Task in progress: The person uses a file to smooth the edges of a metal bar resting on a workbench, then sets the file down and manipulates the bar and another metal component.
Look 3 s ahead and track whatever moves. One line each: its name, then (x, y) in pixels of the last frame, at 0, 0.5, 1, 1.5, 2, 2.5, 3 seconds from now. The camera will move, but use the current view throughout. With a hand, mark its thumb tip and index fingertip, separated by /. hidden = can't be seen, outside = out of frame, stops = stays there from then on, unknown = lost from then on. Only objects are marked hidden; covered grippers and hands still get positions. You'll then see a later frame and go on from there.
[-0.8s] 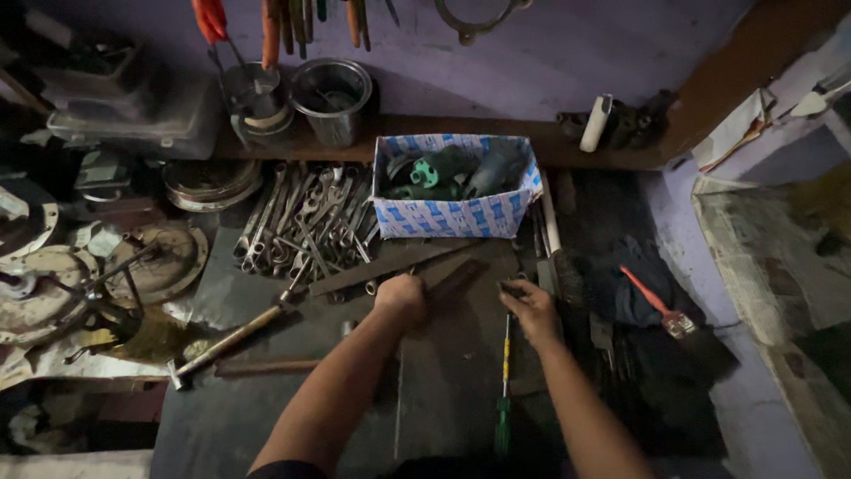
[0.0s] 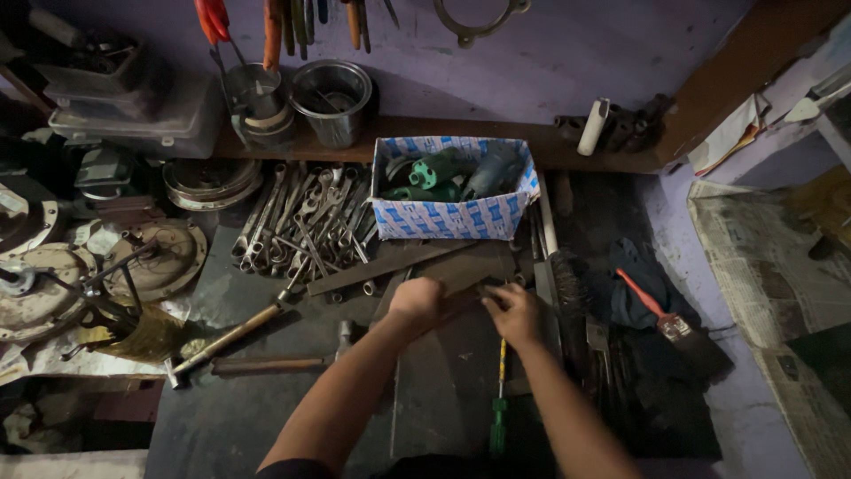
small dark metal piece: (487, 291) (482, 280) (447, 304) (482, 271) (458, 302) (451, 311) (446, 319)
left hand: (435, 303)/(439, 297) (429, 307)/(429, 309) (418, 312)/(416, 311) (433, 310)/(429, 312) (445, 307)/(434, 313) (445, 296)/(436, 308) (446, 298)/(438, 300)
right hand: (485, 303)/(489, 289) (482, 291)/(479, 284) (458, 308)/(454, 307) (480, 275)/(480, 268) (466, 305)/(461, 299) (464, 324)/(455, 308) (462, 328)/(452, 314)

